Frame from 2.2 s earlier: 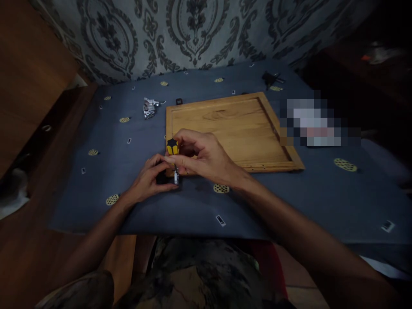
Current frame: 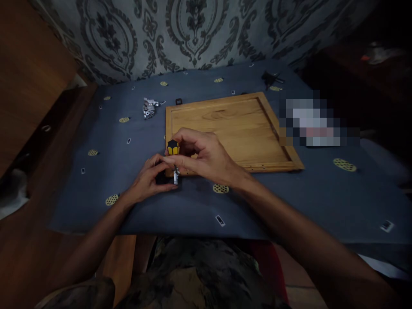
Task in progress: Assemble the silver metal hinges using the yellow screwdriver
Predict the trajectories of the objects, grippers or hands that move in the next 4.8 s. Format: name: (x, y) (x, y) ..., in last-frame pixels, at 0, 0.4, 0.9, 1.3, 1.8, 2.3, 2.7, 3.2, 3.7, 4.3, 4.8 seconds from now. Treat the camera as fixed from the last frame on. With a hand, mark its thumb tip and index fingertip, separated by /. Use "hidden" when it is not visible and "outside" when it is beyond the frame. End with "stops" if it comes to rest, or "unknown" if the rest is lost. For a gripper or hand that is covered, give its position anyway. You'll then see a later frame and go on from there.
right hand: (160, 159)/(174, 156) (161, 159)/(172, 157) (163, 153)/(179, 152) (162, 155)/(175, 155) (160, 159)/(171, 159) (162, 159)/(168, 155) (160, 161)/(170, 156) (157, 163)/(169, 158) (158, 163)/(168, 157) (158, 163)/(167, 154) (156, 151)/(172, 147)

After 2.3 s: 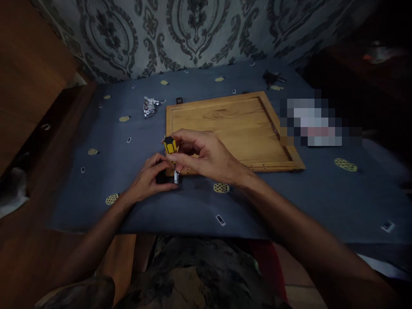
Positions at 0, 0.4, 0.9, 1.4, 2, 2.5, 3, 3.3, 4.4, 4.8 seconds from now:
right hand: (163, 158)/(169, 154) (161, 160)/(171, 155) (158, 162)/(170, 157) (159, 162)/(168, 156) (159, 162)/(168, 153) (157, 149)/(173, 146) (160, 152)/(175, 151) (158, 155)/(172, 152) (159, 158)/(156, 146) (154, 163)/(166, 151)

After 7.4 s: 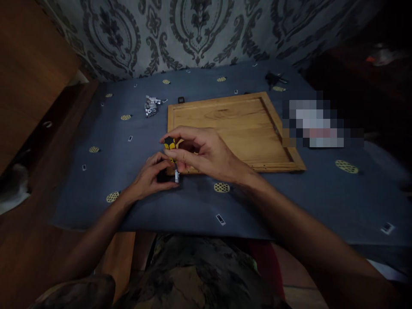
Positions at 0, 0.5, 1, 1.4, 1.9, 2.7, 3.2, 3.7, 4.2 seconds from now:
yellow and black screwdriver: (171, 150) (177, 145) (174, 148) (174, 148) (176, 148) (178, 143) (178, 144) (176, 148) (174, 153)
right hand: (163, 154)/(162, 147) (162, 145)/(175, 142) (160, 150)/(173, 146) (160, 152)/(173, 147) (162, 150)/(172, 146) (161, 145)/(180, 146) (162, 147)/(181, 148) (163, 151)/(176, 150) (163, 157)/(174, 154)

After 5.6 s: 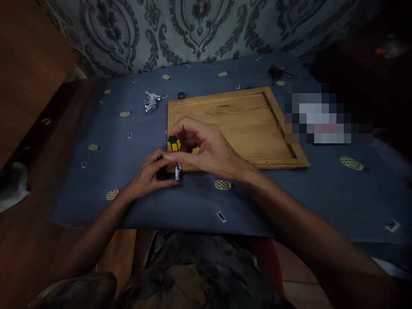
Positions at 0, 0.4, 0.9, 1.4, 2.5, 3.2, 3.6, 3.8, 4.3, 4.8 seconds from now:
yellow and black screwdriver: (174, 149) (175, 146) (179, 140) (175, 145) (177, 144) (175, 146) (174, 150) (175, 149) (181, 141) (177, 144)
right hand: (162, 157)/(172, 145) (159, 149)/(182, 148) (161, 143)/(185, 146) (162, 148)/(178, 150) (164, 146)/(183, 147) (165, 149)/(179, 148) (167, 157)/(179, 159) (161, 153)/(183, 151) (165, 143)/(187, 146) (164, 147)/(183, 149)

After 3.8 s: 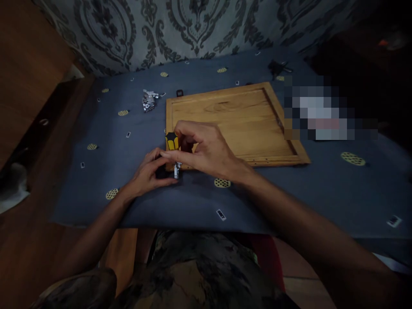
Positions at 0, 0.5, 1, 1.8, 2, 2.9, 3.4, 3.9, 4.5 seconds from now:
yellow and black screwdriver: (173, 147) (178, 139) (174, 142) (178, 136) (184, 131) (171, 148) (167, 153) (183, 136) (176, 138)
right hand: (158, 152)/(181, 149) (162, 141)/(184, 144) (162, 145)/(181, 147) (160, 139)/(186, 145) (163, 134)/(190, 141) (159, 155)/(172, 151) (158, 159)/(171, 158) (159, 145)/(182, 143) (160, 140)/(182, 146)

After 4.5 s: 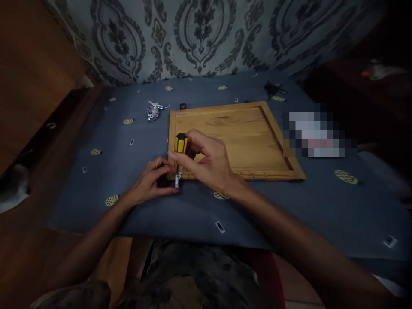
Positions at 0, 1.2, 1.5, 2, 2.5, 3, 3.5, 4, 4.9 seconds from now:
yellow and black screwdriver: (180, 149) (177, 157) (175, 155) (182, 148) (178, 152) (176, 158) (179, 159) (176, 163) (183, 152)
right hand: (166, 151)/(185, 157) (164, 162)/(178, 159) (167, 161)/(178, 165) (168, 152)/(189, 158) (166, 155)/(184, 160) (167, 162)/(182, 165) (164, 160)/(185, 163) (162, 167)/(184, 170) (165, 154)/(191, 159)

